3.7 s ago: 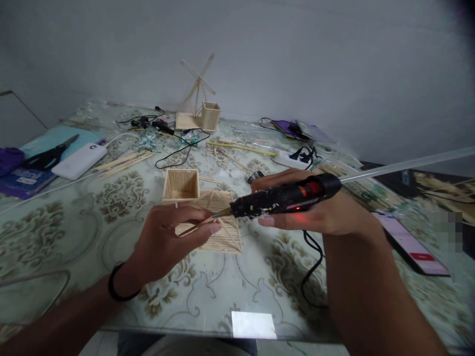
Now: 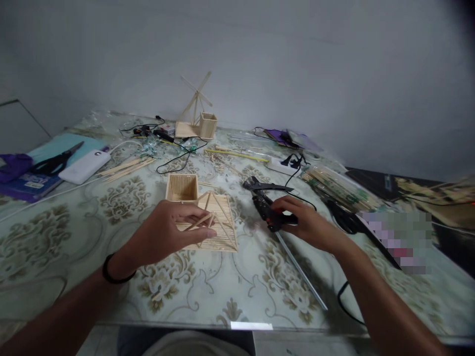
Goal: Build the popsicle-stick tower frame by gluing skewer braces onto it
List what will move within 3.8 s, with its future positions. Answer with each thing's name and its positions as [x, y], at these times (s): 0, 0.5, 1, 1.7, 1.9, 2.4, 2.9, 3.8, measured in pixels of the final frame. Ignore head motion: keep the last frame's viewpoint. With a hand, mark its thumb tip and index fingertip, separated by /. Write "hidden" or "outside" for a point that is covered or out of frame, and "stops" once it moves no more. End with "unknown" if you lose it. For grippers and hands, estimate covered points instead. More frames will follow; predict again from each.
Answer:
black hot glue gun: [272, 213] [259, 213] stops
left hand: [214, 230]/[211, 230] [202, 228]/[203, 226] [203, 222]/[208, 221] [206, 222]/[209, 226] [210, 224]/[209, 227] [210, 224]/[212, 228] stops
right hand: [274, 221]/[270, 214] [253, 209]/[245, 210] [216, 226]/[214, 222] [215, 226]/[213, 226] stops

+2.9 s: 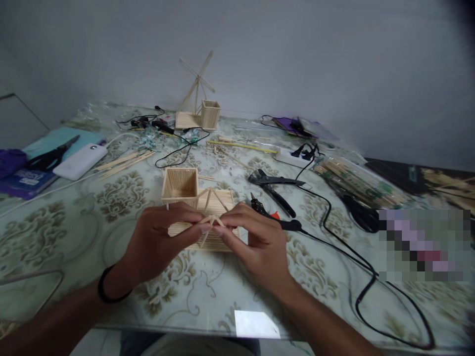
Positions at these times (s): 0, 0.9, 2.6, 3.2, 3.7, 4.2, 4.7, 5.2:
black hot glue gun: [267, 213] [267, 213] [340, 225] [307, 257] [305, 260] [304, 262] [305, 263] [305, 268]
wooden skewer brace: [194, 228] [193, 229] [186, 229] stops
right hand: [213, 225]/[212, 231] [211, 225]/[211, 232] [290, 222]/[315, 230] [255, 248]/[270, 256] [254, 250]/[272, 258] [257, 251]/[267, 255] [263, 251]/[266, 250] [266, 258]/[267, 254]

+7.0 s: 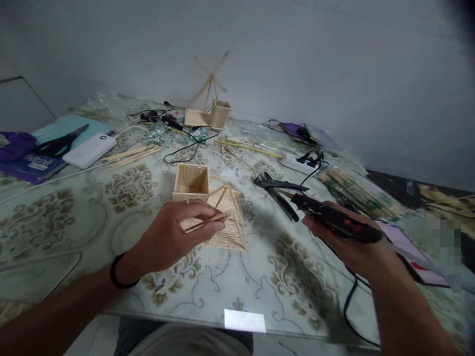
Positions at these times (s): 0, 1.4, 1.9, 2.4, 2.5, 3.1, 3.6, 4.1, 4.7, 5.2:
left hand: [223, 223]/[222, 227] [221, 223]/[221, 226] [220, 224]/[220, 227] [218, 226]/[219, 216] [215, 220]/[218, 215] [210, 217]/[215, 212] [214, 227]/[216, 216] [216, 227]/[216, 216] [205, 294]/[219, 281] [210, 328]/[234, 325]

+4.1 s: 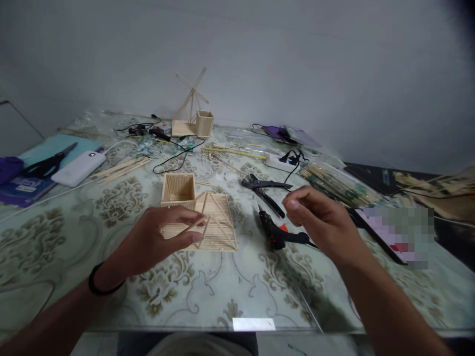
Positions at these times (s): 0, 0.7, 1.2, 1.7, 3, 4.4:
left hand: [201, 231]/[202, 221] [180, 289]/[195, 278] [200, 328]/[222, 322] [181, 306]/[192, 319] unknown
right hand: [285, 200]/[286, 209] [299, 268]/[296, 232] [213, 322]/[202, 262] [212, 355]/[193, 299] outside/[181, 285] [311, 229]/[315, 263]

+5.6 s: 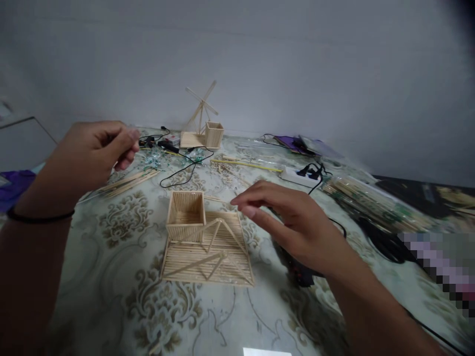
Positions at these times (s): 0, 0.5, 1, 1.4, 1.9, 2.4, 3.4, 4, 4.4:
left hand: [135, 134]/[129, 163] [122, 140]/[106, 149] [152, 162]/[143, 165] [159, 162]/[162, 162] [174, 164]/[181, 163] [205, 186]/[203, 193] [223, 219]/[217, 222] [221, 221]/[210, 226] [218, 219]/[213, 224]
right hand: [240, 208]/[229, 211] [254, 227]/[253, 238] [269, 177]/[269, 192] [237, 200]/[233, 208] [216, 219]/[216, 223] [214, 218]/[218, 226] [220, 218]/[221, 223] [222, 221]/[224, 230] [231, 215]/[226, 219]

